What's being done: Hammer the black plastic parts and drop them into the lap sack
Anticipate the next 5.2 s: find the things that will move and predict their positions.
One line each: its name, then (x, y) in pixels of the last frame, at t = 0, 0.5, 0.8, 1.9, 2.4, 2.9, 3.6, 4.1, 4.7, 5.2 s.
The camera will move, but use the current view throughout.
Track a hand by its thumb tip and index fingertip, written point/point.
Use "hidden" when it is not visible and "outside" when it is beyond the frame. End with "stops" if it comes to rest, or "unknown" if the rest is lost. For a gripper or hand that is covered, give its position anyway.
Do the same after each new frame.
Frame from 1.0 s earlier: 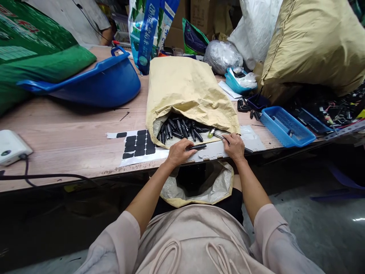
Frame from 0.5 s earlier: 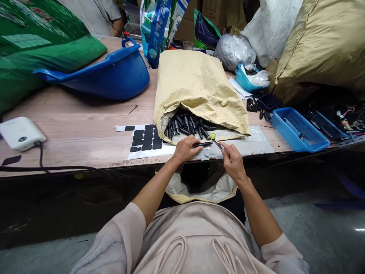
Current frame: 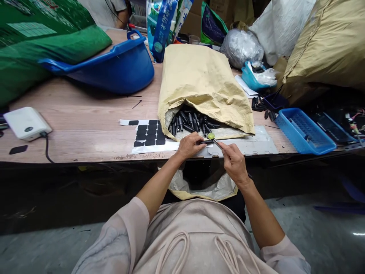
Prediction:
small yellow-faced hammer: (219, 145) (228, 137) (233, 135) (233, 136) (232, 136) (236, 135) (221, 148) (226, 142) (234, 136) (234, 136)
black plastic part: hidden hidden hidden (213, 127) (207, 144) (203, 142) (202, 142) (205, 142) (212, 163) hidden
left hand: (204, 144)/(203, 143) (204, 145)/(203, 143) (204, 145)/(203, 143) (208, 133)/(213, 135) (208, 146)/(207, 144) (204, 144)/(204, 141) (204, 144)/(205, 142) (205, 145)/(205, 142) (214, 166)/(214, 164) (210, 179)/(212, 176)
right hand: (223, 151)/(216, 142) (231, 141)/(226, 134) (237, 138)/(233, 133) (235, 138)/(232, 134) (235, 138)/(232, 134) (238, 137)/(234, 134) (224, 150)/(217, 143) (229, 145)/(223, 137) (238, 140)/(234, 134) (237, 140)/(233, 134)

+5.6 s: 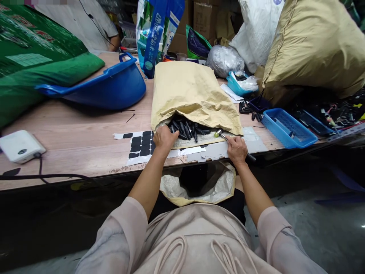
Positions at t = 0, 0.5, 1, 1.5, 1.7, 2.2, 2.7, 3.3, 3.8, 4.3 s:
small yellow-faced hammer: (226, 139) (226, 139) (227, 139) (216, 149) (212, 152) (225, 137) (225, 138) (224, 138) (224, 138) (216, 147)
black plastic part: (173, 130) (195, 142) (199, 147) (199, 147) (198, 147) (200, 148) hidden hidden hidden hidden
black plastic part: hidden hidden hidden hidden hidden hidden hidden (182, 138) (198, 148) (199, 146)
left hand: (177, 131)/(171, 131) (194, 144)/(193, 142) (200, 150)/(200, 147) (200, 150)/(200, 147) (200, 150)/(200, 148) (201, 149)/(200, 148) (207, 183)/(206, 183) (180, 140)/(181, 137) (200, 149)/(199, 147) (200, 149)/(200, 146)
right hand: (229, 142)/(225, 136) (228, 142)/(225, 136) (228, 143)/(223, 135) (220, 152)/(212, 145) (216, 153)/(208, 147) (228, 139)/(224, 136) (227, 139)/(224, 136) (227, 140)/(224, 136) (227, 139)/(225, 136) (218, 148)/(213, 143)

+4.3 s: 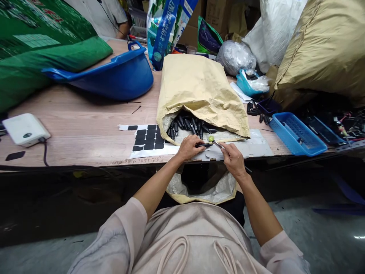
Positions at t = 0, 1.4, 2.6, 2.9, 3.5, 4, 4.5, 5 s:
small yellow-faced hammer: (221, 147) (231, 136) (230, 136) (230, 136) (227, 142) (221, 146) (230, 137) (230, 137)
black plastic part: hidden hidden (176, 126) (199, 137) (203, 146) (205, 145) (205, 145) (211, 170)
left hand: (204, 147)/(205, 145) (204, 147)/(203, 144) (179, 129)/(176, 128) (197, 139)/(197, 137) (203, 148)/(204, 145) (203, 148)/(204, 145) (205, 149)/(204, 145) (211, 171)/(212, 169)
right hand: (223, 148)/(218, 143) (232, 139)/(230, 135) (231, 139)/(230, 134) (231, 139)/(230, 134) (229, 144)/(224, 140) (224, 148)/(219, 144) (233, 140)/(229, 136) (232, 139)/(230, 136)

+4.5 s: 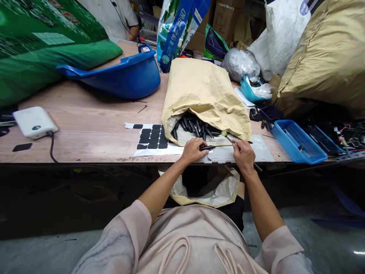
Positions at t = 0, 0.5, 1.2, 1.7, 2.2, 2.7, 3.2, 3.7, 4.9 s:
black plastic part: (207, 148) (213, 173) hidden hidden hidden hidden hidden hidden hidden
black plastic part: hidden hidden (176, 129) (204, 142) (205, 147) stops
left hand: (207, 151)/(206, 148) (212, 174)/(213, 172) (179, 133)/(174, 135) (203, 145)/(202, 142) (206, 149)/(205, 146) stops

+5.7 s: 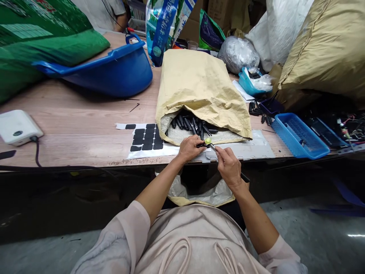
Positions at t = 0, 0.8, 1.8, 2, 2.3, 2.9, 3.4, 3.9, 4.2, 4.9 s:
small yellow-faced hammer: (216, 151) (232, 137) (232, 135) (231, 136) (231, 136) (231, 136) (231, 136) (232, 136) (235, 137) (226, 151)
black plastic part: hidden hidden hidden hidden hidden hidden (180, 128) (207, 148) stops
left hand: (205, 148)/(206, 145) (207, 152)/(208, 149) (171, 130)/(164, 131) (170, 132)/(165, 131) (167, 132)/(160, 131) (170, 125)/(162, 124) (181, 134)/(179, 133) (206, 150)/(205, 146) stops
right hand: (219, 152)/(214, 147) (233, 138)/(232, 136) (232, 138)/(231, 136) (232, 138)/(231, 136) (232, 138)/(231, 136) (232, 138)/(231, 136) (232, 138)/(231, 136) (232, 138)/(231, 136) (235, 138)/(233, 138) (228, 152)/(221, 146)

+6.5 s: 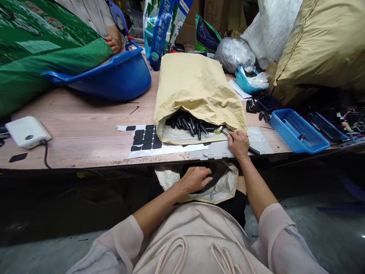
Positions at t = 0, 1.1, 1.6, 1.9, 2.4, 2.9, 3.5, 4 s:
small yellow-faced hammer: (228, 134) (227, 134) (227, 134) (227, 134) (227, 134) (230, 133) (217, 144) (222, 139)
black plastic part: hidden (190, 128) (196, 136) (202, 143) (200, 145) (200, 144) (199, 144) (202, 143)
left hand: (209, 176)/(209, 173) (189, 122)/(192, 122) (193, 138)/(196, 137) (201, 146)/(201, 143) stops
right hand: (229, 136)/(228, 133) (228, 136)/(227, 134) (228, 136)/(227, 133) (228, 136)/(227, 133) (228, 136)/(227, 134) (231, 135)/(229, 135) (221, 147)/(214, 141) (222, 141)/(217, 135)

